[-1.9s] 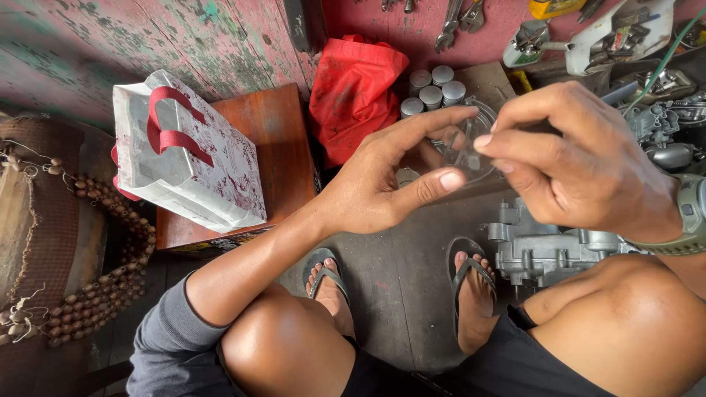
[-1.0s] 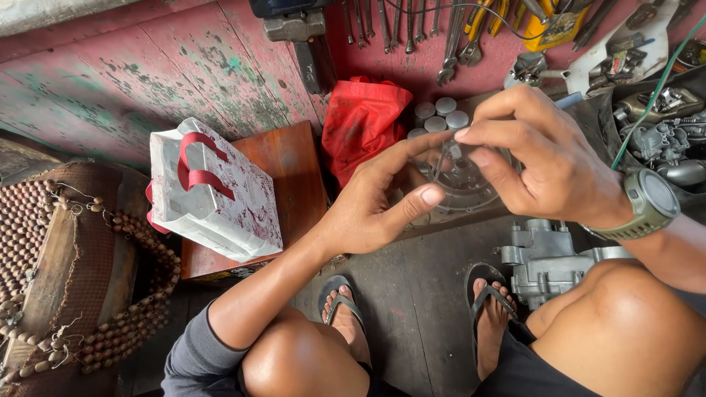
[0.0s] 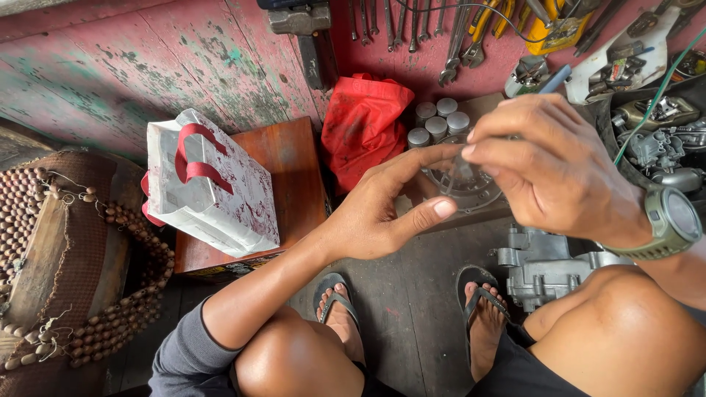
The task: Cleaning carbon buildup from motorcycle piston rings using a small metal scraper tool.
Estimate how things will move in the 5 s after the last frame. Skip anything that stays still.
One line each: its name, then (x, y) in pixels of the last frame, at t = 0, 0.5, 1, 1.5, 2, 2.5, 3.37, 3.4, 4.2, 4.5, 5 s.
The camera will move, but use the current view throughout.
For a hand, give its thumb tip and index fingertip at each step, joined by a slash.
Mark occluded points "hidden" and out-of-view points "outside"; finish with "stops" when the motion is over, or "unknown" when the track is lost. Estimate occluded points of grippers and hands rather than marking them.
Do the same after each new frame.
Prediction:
thin metal piston ring: (452, 174) (456, 176) (454, 178) (455, 179) (456, 181) (455, 177) (461, 183) stops
small scraper with blue-grey handle: (554, 83) (556, 78) (562, 82) (568, 83) (572, 75) (564, 81) (572, 74) (572, 77) (581, 73) (581, 74) (586, 79)
left hand: (449, 207)/(458, 149) (455, 210)/(462, 148) (456, 213)/(464, 151) (455, 213)/(463, 150) (456, 215)/(468, 151) (455, 219)/(459, 143) (459, 222)/(468, 153) (459, 222)/(468, 153) (459, 226)/(466, 153) (458, 222)/(465, 149) (458, 220)/(470, 157)
right hand: (479, 151)/(470, 150) (483, 151)/(472, 149) (477, 162)/(468, 164) (482, 169)/(469, 166) (480, 160)/(472, 156) (482, 172)/(466, 171) (483, 159)/(474, 161) (482, 161)/(474, 162) (485, 165)/(470, 166) (483, 164)/(471, 166) (490, 167)/(471, 170)

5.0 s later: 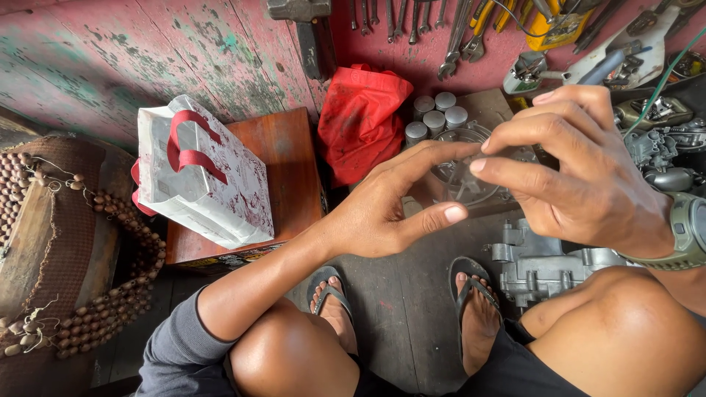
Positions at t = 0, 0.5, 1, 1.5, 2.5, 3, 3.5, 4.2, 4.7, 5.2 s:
small scraper with blue-grey handle: (599, 71) (616, 63) (605, 74) (615, 66) (619, 109) (627, 123) (622, 127) (631, 123) (628, 124) (619, 132)
right hand: (495, 160)/(476, 163) (502, 149)/(487, 149) (496, 167)/(480, 170) (498, 158)/(484, 155) (496, 164)/(480, 164) (498, 161)/(488, 153) (497, 173)/(482, 164) (498, 175)/(485, 163) (500, 173)/(486, 160) (497, 186)/(476, 179)

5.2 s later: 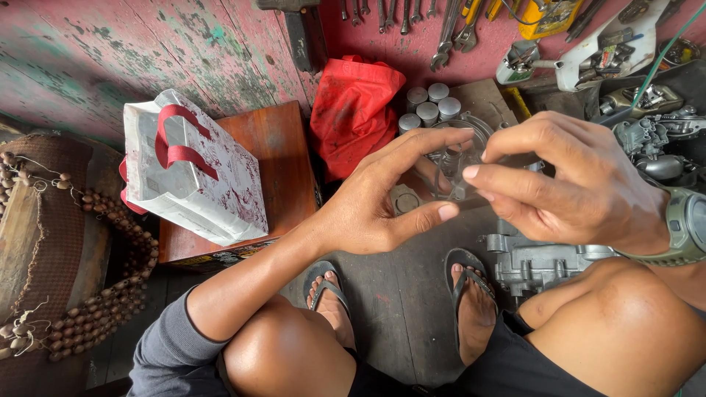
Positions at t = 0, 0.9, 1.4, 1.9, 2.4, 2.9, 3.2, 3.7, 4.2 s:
small scraper with blue-grey handle: (611, 117) (467, 191) (472, 177) (468, 188) (467, 193) (471, 175) (469, 179) (464, 192) (468, 183)
right hand: (489, 176)/(468, 169) (482, 188)/(473, 175) (491, 180)/(480, 154) (487, 191)/(476, 168) (486, 190)/(475, 172) (490, 177)/(480, 153) (489, 182)/(478, 157) (481, 190)/(469, 173) (488, 186)/(478, 161)

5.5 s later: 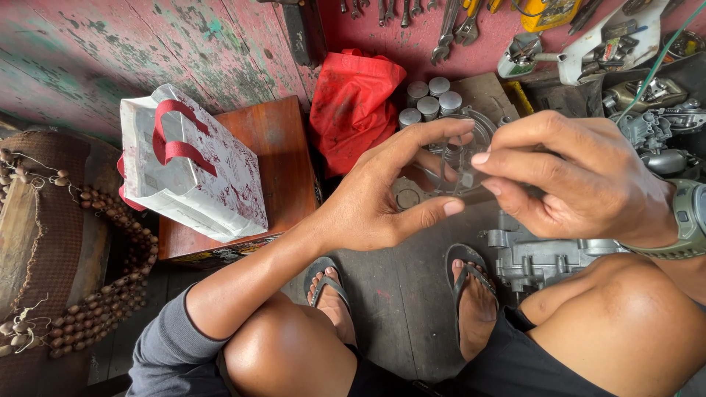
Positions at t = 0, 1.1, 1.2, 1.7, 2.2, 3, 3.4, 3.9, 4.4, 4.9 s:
right hand: (491, 180)/(482, 157) (485, 180)/(475, 166) (489, 174)/(482, 155) (485, 181)/(471, 166) (494, 169)/(482, 148) (481, 177)/(482, 168) (482, 178)/(483, 158) (485, 178)/(480, 164) (483, 164)/(484, 145) (487, 171)/(485, 151)

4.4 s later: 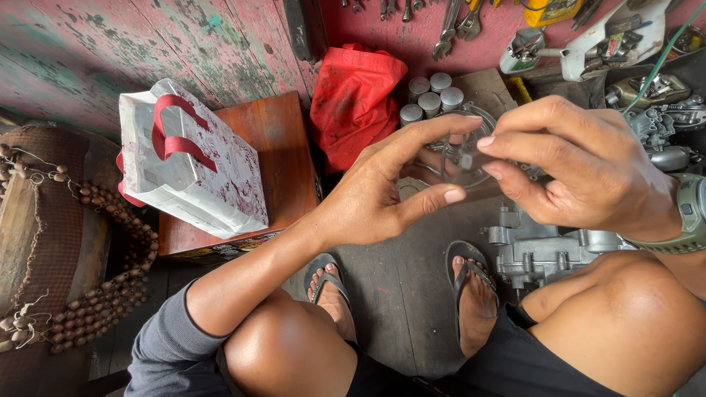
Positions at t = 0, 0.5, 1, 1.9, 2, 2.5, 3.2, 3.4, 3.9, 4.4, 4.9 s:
small scraper with blue-grey handle: (471, 161) (471, 167) (473, 164) (466, 175) (472, 161) (464, 179) (471, 167) (470, 167) (465, 180) (477, 161) (469, 179)
right hand: (486, 159)/(487, 140) (491, 166)/(488, 145) (488, 166)/(486, 141) (484, 177)/(481, 152) (490, 164)/(487, 140) (480, 174)/(481, 158) (486, 171)/(483, 146) (489, 171)/(483, 146) (487, 182)/(477, 160) (492, 165)/(501, 136) (487, 183)/(486, 156)

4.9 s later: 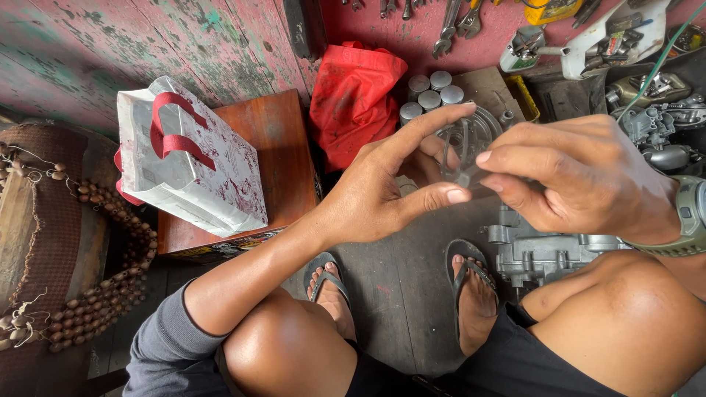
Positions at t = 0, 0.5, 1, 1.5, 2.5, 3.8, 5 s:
thin metal piston ring: (461, 150) (464, 155) (462, 154) (459, 155) (460, 158) (463, 160) (466, 175)
small scraper with blue-grey handle: (469, 178) (480, 153) (468, 177) (468, 164) (469, 165) (465, 187) (567, 46)
left hand: (466, 200)/(469, 111) (467, 212)/(470, 114) (467, 207)/(467, 115) (465, 207)/(462, 115) (466, 211)/(469, 120) (469, 210)/(474, 123) (465, 221)/(475, 137)
right hand: (487, 182)/(486, 155) (494, 160)/(500, 130) (488, 182)/(483, 154) (486, 165)/(485, 140) (484, 166)/(481, 142) (480, 183)/(479, 162) (496, 143)/(476, 146)

